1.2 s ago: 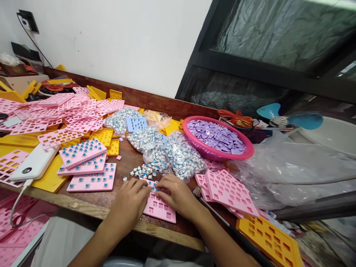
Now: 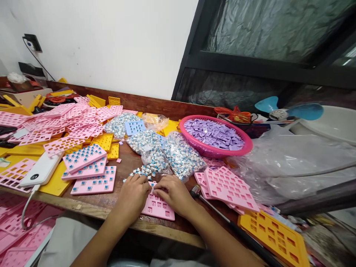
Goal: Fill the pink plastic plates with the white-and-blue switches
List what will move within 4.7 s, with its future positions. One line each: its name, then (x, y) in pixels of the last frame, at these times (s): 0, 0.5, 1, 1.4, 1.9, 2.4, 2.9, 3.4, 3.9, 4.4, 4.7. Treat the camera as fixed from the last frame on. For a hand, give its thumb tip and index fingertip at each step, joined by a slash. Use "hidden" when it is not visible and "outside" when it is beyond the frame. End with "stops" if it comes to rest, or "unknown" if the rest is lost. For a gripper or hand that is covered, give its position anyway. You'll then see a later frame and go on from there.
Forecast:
pink plastic plate with square holes: (156, 201) (154, 201) (152, 200) (154, 199) (153, 194) (151, 192) (149, 196) stops
left hand: (150, 188)/(150, 192) (147, 198)/(152, 191) (146, 204)/(149, 193) (146, 204)/(152, 189) (149, 195)/(145, 184) (125, 184)/(126, 185) (138, 197)/(142, 200) (141, 196)/(146, 196) stops
right hand: (153, 191)/(153, 191) (153, 192)/(155, 195) (155, 176)/(150, 175) (153, 175)/(153, 175) (153, 186)/(156, 183) (155, 183)/(154, 184) (152, 176)/(149, 177) (153, 174)/(146, 173) (152, 174)/(150, 175) (158, 186)/(157, 188) (159, 186)/(158, 187)

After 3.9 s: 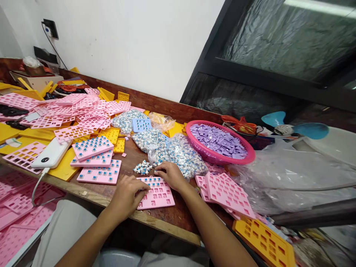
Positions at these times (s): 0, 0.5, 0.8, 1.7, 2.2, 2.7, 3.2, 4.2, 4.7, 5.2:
left hand: (146, 190)/(151, 191) (147, 189)/(150, 191) (147, 189)/(151, 189) (139, 177)/(149, 172) (136, 173)/(139, 173) (147, 195)/(146, 196) (143, 188)/(143, 190) (141, 189)/(139, 193) (142, 190)/(144, 184) (125, 173)/(131, 169)
right hand: (156, 171)/(154, 172) (162, 183)/(160, 185) (162, 183)/(161, 184) (150, 172)/(143, 170) (148, 172)/(146, 171) (149, 172)/(146, 173) (164, 173)/(162, 175) (162, 183)/(161, 182) stops

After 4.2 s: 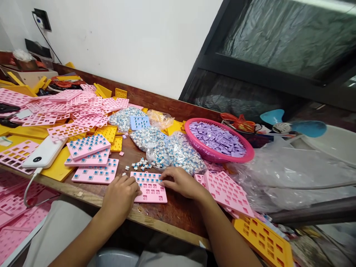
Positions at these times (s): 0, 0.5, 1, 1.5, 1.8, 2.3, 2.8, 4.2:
left hand: (139, 189)/(136, 193) (140, 190)/(142, 184) (122, 173)/(129, 169) (125, 177)/(131, 175) (129, 182)/(134, 180) (133, 200)/(136, 202) (130, 196)/(139, 198) (135, 195)/(141, 196)
right hand: (161, 182)/(160, 182) (161, 181)/(160, 182) (159, 180)/(160, 180) (158, 179)/(159, 179) (158, 178)/(159, 178) (153, 172)/(151, 173) (135, 168)/(133, 166) (146, 183)/(143, 183)

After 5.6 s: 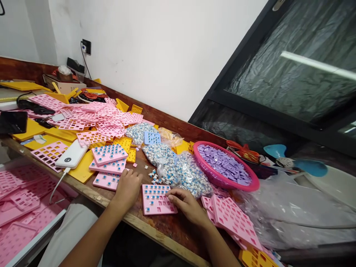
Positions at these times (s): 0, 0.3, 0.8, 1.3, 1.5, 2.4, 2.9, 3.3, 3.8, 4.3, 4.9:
left hand: (139, 180)/(140, 182) (148, 188)/(153, 186) (166, 198)/(168, 201) (165, 196)/(164, 199) (165, 195)/(164, 200) (148, 187)/(158, 185) (147, 186)/(153, 186) (142, 183)/(146, 189) (144, 184)/(148, 185) (161, 197)/(165, 193) (161, 206)/(159, 208)
right hand: (169, 196)/(167, 198) (170, 196)/(167, 193) (168, 198)/(165, 196) (168, 197)/(165, 198) (168, 198)/(164, 197) (162, 182)/(158, 180) (166, 185)/(165, 187) (172, 189)/(170, 188) (172, 212)/(171, 210) (171, 205)/(170, 205) (174, 200)/(173, 199)

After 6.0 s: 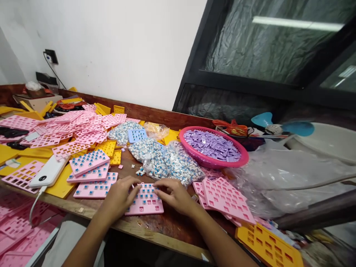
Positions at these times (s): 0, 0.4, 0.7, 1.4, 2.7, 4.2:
left hand: (140, 186)/(142, 184) (138, 177)/(143, 173) (138, 171)/(139, 172) (144, 209)/(148, 212) (143, 206)/(146, 209) (152, 197)/(156, 199)
right hand: (155, 194)/(152, 191) (152, 204)/(152, 203) (152, 205)/(154, 203) (150, 202)/(153, 201) (156, 177)/(156, 175) (157, 179)/(154, 178)

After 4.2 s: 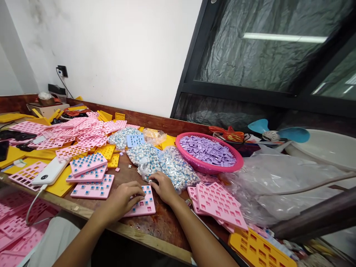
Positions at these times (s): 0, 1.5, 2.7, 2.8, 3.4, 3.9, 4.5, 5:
pink plastic plate with square holes: (137, 201) (133, 195) (131, 196) (131, 195) (85, 162) (81, 159) stops
pink plastic plate with square holes: (220, 204) (220, 204) (220, 204) (220, 204) (220, 204) (217, 202) (133, 203) (135, 201)
left hand: (143, 196)/(147, 198) (139, 197)/(144, 197) (132, 213)/(135, 183) (133, 213)/(135, 183) (91, 166)/(84, 154) (116, 177)/(116, 167) (124, 202)/(129, 181) (128, 206)/(131, 185)
right hand: (151, 181)/(148, 180) (146, 203)/(146, 204) (140, 207)/(139, 185) (140, 205)/(140, 185) (151, 183)/(152, 179) (209, 220)/(201, 182) (130, 213)/(128, 185) (138, 173)/(136, 168)

